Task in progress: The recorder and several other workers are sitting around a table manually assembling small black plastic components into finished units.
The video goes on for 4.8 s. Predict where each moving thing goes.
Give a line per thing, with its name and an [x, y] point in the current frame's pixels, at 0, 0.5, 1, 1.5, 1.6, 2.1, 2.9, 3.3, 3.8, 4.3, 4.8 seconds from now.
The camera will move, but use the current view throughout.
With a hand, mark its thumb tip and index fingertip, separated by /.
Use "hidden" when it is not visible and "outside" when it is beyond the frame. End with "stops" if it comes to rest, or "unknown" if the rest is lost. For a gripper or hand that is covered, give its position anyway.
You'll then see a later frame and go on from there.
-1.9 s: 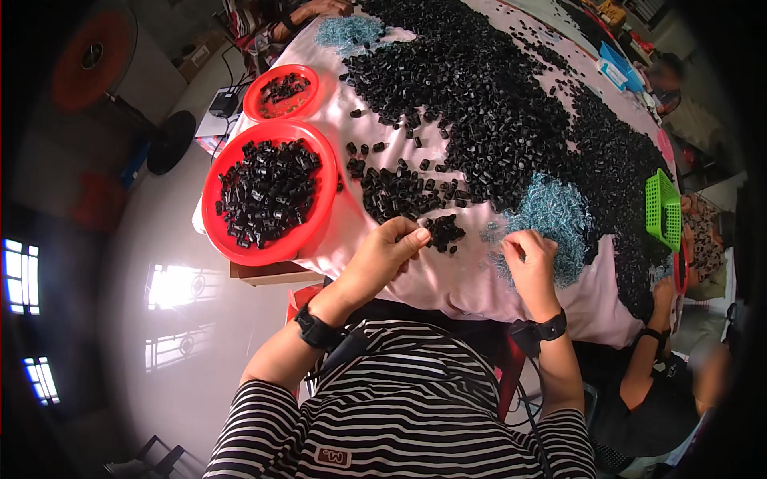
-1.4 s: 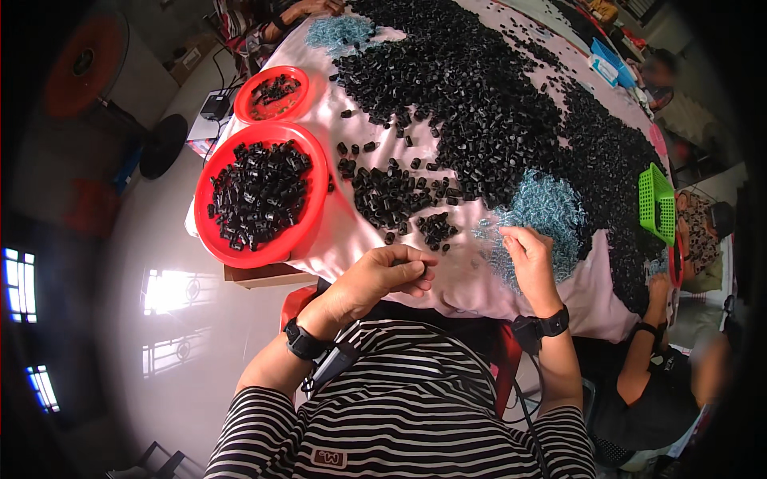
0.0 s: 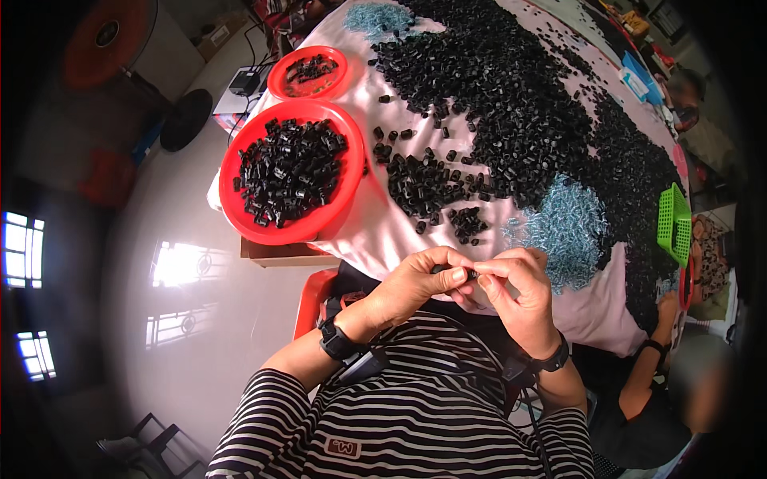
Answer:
right hand: [484, 277]/[480, 265] [485, 279]/[482, 269] [482, 280]/[481, 271] [481, 277]/[482, 266] [482, 275]/[480, 266] [488, 253]/[488, 243] [497, 253]/[498, 246] [493, 271]/[493, 262] [492, 274]/[494, 262] [489, 275]/[487, 260] [485, 277]/[483, 265]

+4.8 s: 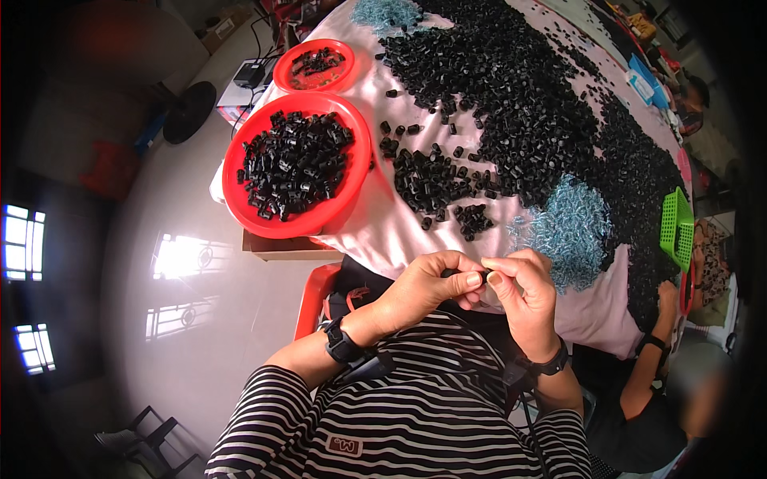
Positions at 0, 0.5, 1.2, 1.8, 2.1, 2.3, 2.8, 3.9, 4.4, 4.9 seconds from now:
left hand: [476, 275]/[482, 277] [477, 274]/[483, 277] [475, 265]/[481, 271] [483, 268]/[488, 278] [481, 268]/[483, 284] [479, 274]/[478, 292] [458, 250]/[469, 250] [321, 174]/[310, 140] [471, 243]/[483, 220] [506, 265]/[505, 254]
right hand: [490, 275]/[489, 263] [492, 270]/[491, 260] [486, 278]/[489, 253] [477, 286]/[489, 259] [476, 283]/[490, 264] [473, 287]/[487, 275] [512, 252]/[519, 238] [524, 248]/[526, 247] [508, 262]/[513, 260] [512, 264]/[513, 261]

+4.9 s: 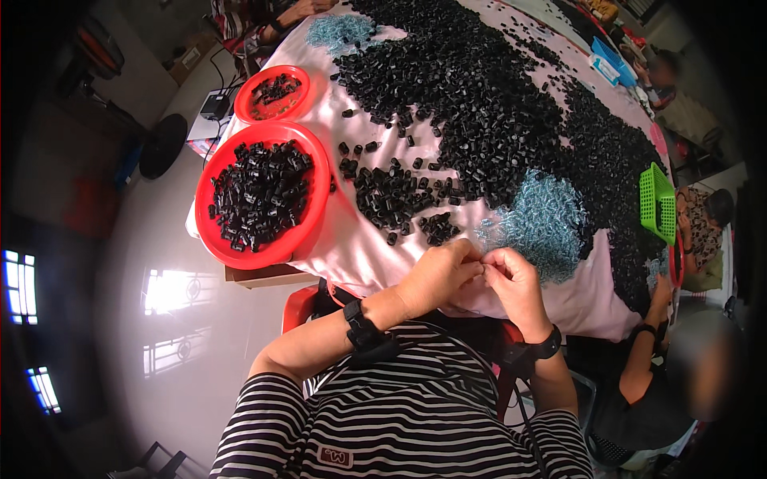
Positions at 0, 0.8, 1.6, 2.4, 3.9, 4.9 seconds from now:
black plastic cap: hidden hidden [404, 231] [442, 270] [449, 279] [446, 293]
thin light blue pin: hidden [493, 254] [497, 248] [482, 257] [453, 278] hidden
left hand: [478, 268]/[476, 257] [474, 263]/[467, 257] [401, 235]/[400, 223] [436, 264]/[444, 264] [439, 275]/[447, 279] [442, 295]/[448, 291]
right hand: [484, 266]/[485, 264] [500, 258]/[494, 251] [504, 250]/[505, 240] [487, 262]/[486, 254] [456, 285]/[457, 277] [468, 243]/[459, 222]

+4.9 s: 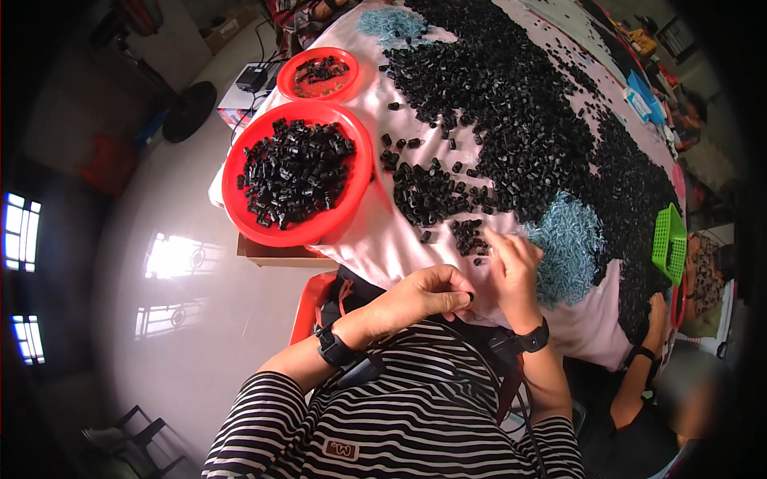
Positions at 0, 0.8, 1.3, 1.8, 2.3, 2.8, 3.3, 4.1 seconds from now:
black plastic cap: [470, 297] [476, 308] [473, 286] [476, 287] [476, 288] [481, 283] stops
small black plastic insert: hidden hidden [496, 274] [484, 281] [480, 283] hidden hidden hidden
left hand: [467, 299]/[471, 296] [469, 308]/[477, 306] [465, 287]/[478, 283] [470, 288]/[474, 289] [471, 289]/[474, 291] [474, 279]/[481, 287] stops
right hand: [494, 252]/[489, 231] [476, 274]/[477, 266] [497, 279]/[495, 261] [487, 284]/[488, 269] [483, 287]/[482, 272] [473, 297]/[484, 266] stops

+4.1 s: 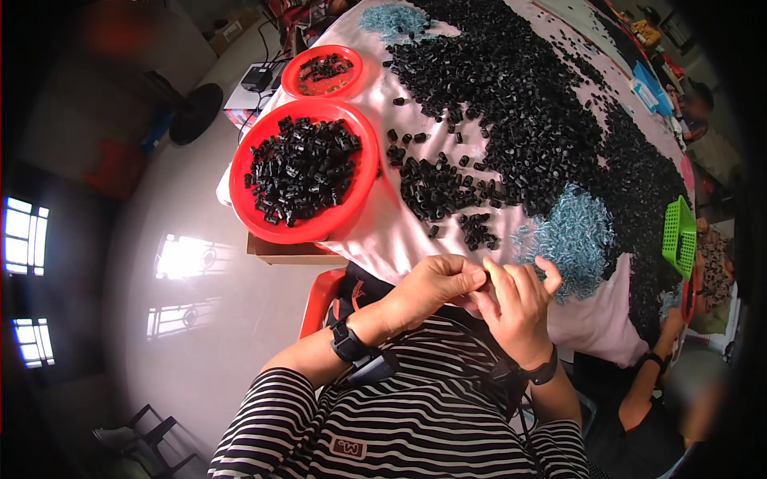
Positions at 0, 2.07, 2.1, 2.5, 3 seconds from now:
left hand: [482, 272]/[484, 285] [477, 269]/[481, 273] stops
right hand: [479, 289]/[493, 262] [508, 276]/[507, 265] [508, 276]/[506, 266] [501, 280]/[502, 271] [492, 284]/[493, 274]

